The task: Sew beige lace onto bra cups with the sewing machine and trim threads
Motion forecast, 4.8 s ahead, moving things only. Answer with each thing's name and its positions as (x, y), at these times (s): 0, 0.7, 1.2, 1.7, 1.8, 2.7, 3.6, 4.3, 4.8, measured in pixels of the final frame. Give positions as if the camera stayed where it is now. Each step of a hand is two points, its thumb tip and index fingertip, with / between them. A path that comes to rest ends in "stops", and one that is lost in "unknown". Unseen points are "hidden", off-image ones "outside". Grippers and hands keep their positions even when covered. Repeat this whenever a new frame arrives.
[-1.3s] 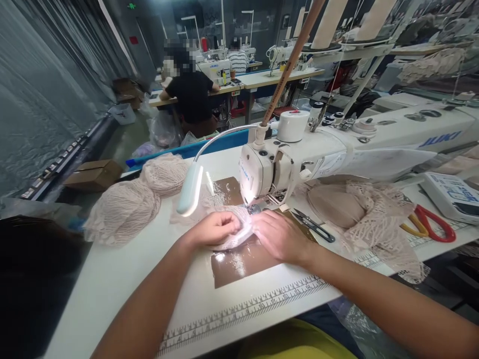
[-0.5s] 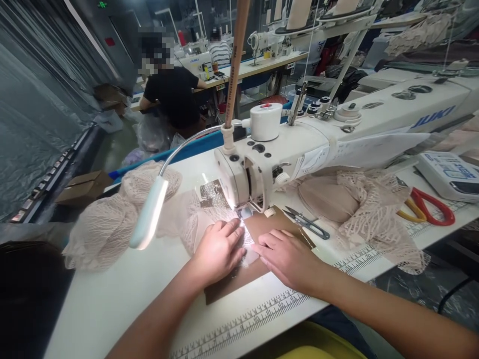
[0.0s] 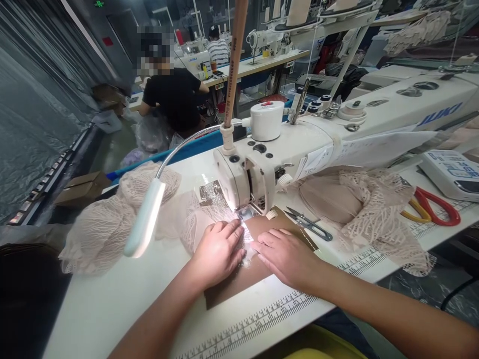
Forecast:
bra cup with beige lace: (223, 231) (213, 222) (203, 216) (198, 223) (212, 239) (235, 280) (237, 305) (238, 305) (235, 273)
dark metal thread snips: (311, 224) (311, 224) (311, 224) (293, 217) (291, 218) (274, 228) (248, 249) (248, 243) (265, 227)
left hand: (244, 249)/(246, 229) (235, 236)/(242, 226) (227, 232)/(233, 217) (215, 231)/(223, 227) (224, 251)/(235, 252) (233, 245)/(233, 241) (241, 260)/(246, 258) (243, 261)/(245, 264) (221, 231)/(221, 233)
right hand: (263, 253)/(255, 251) (256, 241)/(248, 238) (253, 235)/(241, 228) (307, 224)/(295, 214) (310, 224)/(293, 215) (278, 236)/(263, 224) (243, 252)/(236, 254) (239, 254)/(232, 236) (253, 229)/(265, 240)

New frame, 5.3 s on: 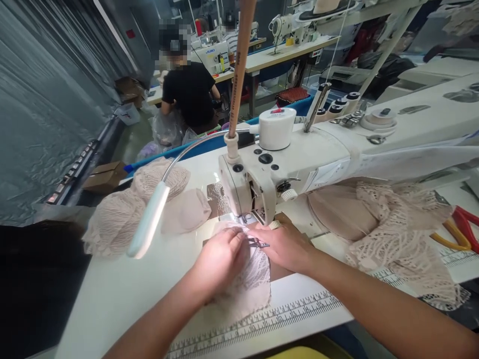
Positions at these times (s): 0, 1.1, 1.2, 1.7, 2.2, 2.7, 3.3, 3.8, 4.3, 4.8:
bra cup with beige lace: (243, 271) (231, 255) (230, 254) (229, 248) (227, 244) (193, 245) stops
dark metal thread snips: (257, 242) (253, 243) (251, 243) (252, 245) (256, 249) (266, 224) (268, 227) (269, 227) (270, 227) (272, 223)
left hand: (245, 248)/(248, 235) (233, 236)/(235, 234) (231, 234)/(233, 232) (230, 232)/(236, 217) (222, 234)/(231, 218) (238, 230)/(232, 220) (195, 287)/(204, 307) (268, 232)/(269, 244) (257, 231)/(254, 247) (273, 215)/(269, 231)
right hand: (262, 242)/(246, 237) (262, 239)/(247, 229) (261, 239)/(246, 230) (257, 243)/(244, 232) (249, 260)/(243, 236) (267, 228)/(267, 224) (270, 229)/(267, 225) (272, 232)/(269, 227) stops

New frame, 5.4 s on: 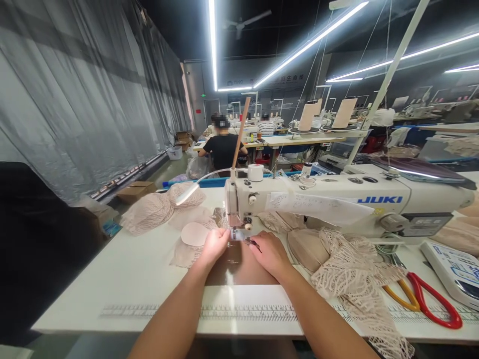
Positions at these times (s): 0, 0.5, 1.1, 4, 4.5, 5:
dark metal thread snips: (253, 242) (252, 242) (252, 243) (265, 245) stops
left hand: (233, 230)/(228, 242) (237, 230)/(235, 227) (237, 222)/(238, 225) (233, 231)/(232, 231) (227, 230)/(232, 228) (227, 234)/(235, 227)
right hand: (253, 244)/(251, 244) (252, 245)/(252, 246) (252, 245)/(251, 244) (240, 229)/(239, 230) unknown

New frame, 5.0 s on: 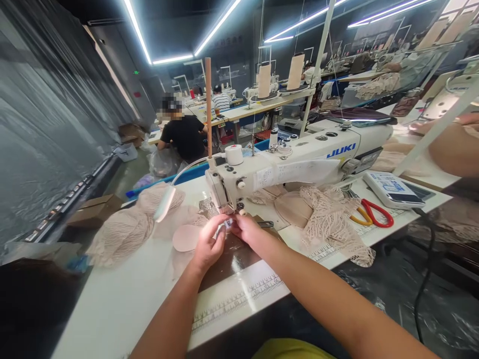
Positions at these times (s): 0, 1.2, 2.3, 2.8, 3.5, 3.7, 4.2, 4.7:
thin beige sewing thread: hidden (249, 250) (247, 239) (239, 237) (245, 232) (244, 232) (234, 230) (229, 222)
left hand: (224, 229)/(230, 219) (245, 250)/(252, 255) (248, 241)/(248, 256) (244, 240)/(248, 243) (240, 240)/(240, 234) (245, 239)/(246, 238) (232, 231)/(234, 238) (226, 224)/(227, 225)
right hand: (227, 208)/(225, 208) (255, 250)/(253, 255) (248, 228)/(250, 244) (240, 233)/(252, 246) (247, 219)/(253, 235) (244, 221)/(251, 236) (237, 229)/(240, 237) (237, 222)/(242, 232)

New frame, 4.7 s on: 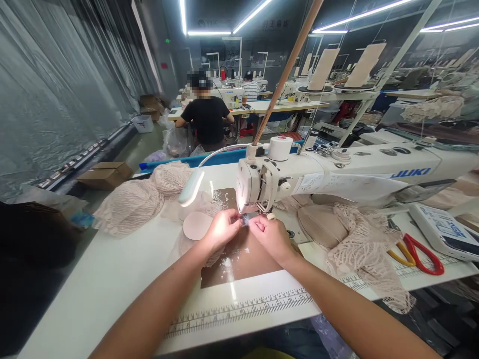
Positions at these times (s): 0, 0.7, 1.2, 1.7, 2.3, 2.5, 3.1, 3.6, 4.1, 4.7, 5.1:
thin beige sewing thread: (246, 220) (245, 220) (246, 220) (245, 220) (245, 218) (244, 219) (243, 219) (235, 216) (234, 218) (259, 254) (269, 256)
left hand: (243, 221)/(243, 222) (243, 220)/(244, 225) (243, 221)/(245, 223) (243, 221)/(245, 224) (242, 221)/(246, 223) (241, 220)/(246, 224) (241, 219)/(240, 227) (225, 208)/(226, 210) (234, 228)/(231, 230) (256, 250)/(261, 260) (252, 237)/(246, 245)
right hand: (256, 223)/(260, 235) (252, 221)/(252, 228) (253, 221)/(252, 226) (250, 221)/(249, 225) (252, 219)/(250, 221) (250, 218)/(248, 222) (247, 221)/(247, 220) (248, 247)/(237, 237) (255, 241)/(247, 235) (263, 269)/(264, 282) (310, 287)/(322, 306)

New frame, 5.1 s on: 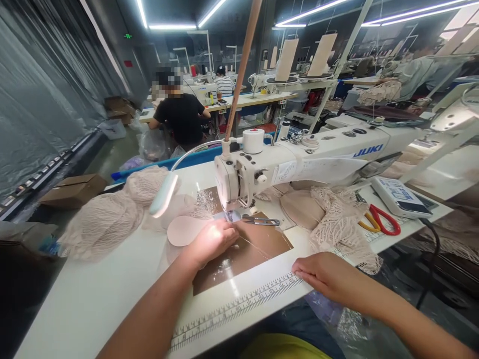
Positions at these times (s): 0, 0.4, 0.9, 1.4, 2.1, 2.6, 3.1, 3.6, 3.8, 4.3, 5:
dark metal thread snips: (262, 221) (255, 220) (262, 236) (268, 235) (249, 245) (247, 234) hidden hidden hidden hidden hidden
thin beige sewing thread: (258, 248) (257, 238) (246, 243) (244, 241) (241, 239) (241, 237) (223, 218) (229, 217) stops
left hand: (239, 234)/(234, 242) (236, 234)/(234, 243) (244, 247)/(240, 256) (240, 241)/(239, 249) (241, 239)/(241, 246) (240, 238)/(240, 247) (223, 212)/(221, 219) (226, 218)/(226, 227) stops
right hand: (298, 271)/(310, 285) (270, 227)/(259, 223) (258, 238)/(252, 240) (264, 235)/(270, 244) (251, 245)/(242, 243) (250, 235)/(244, 236) (242, 224)/(235, 218) (234, 218)/(230, 218) stops

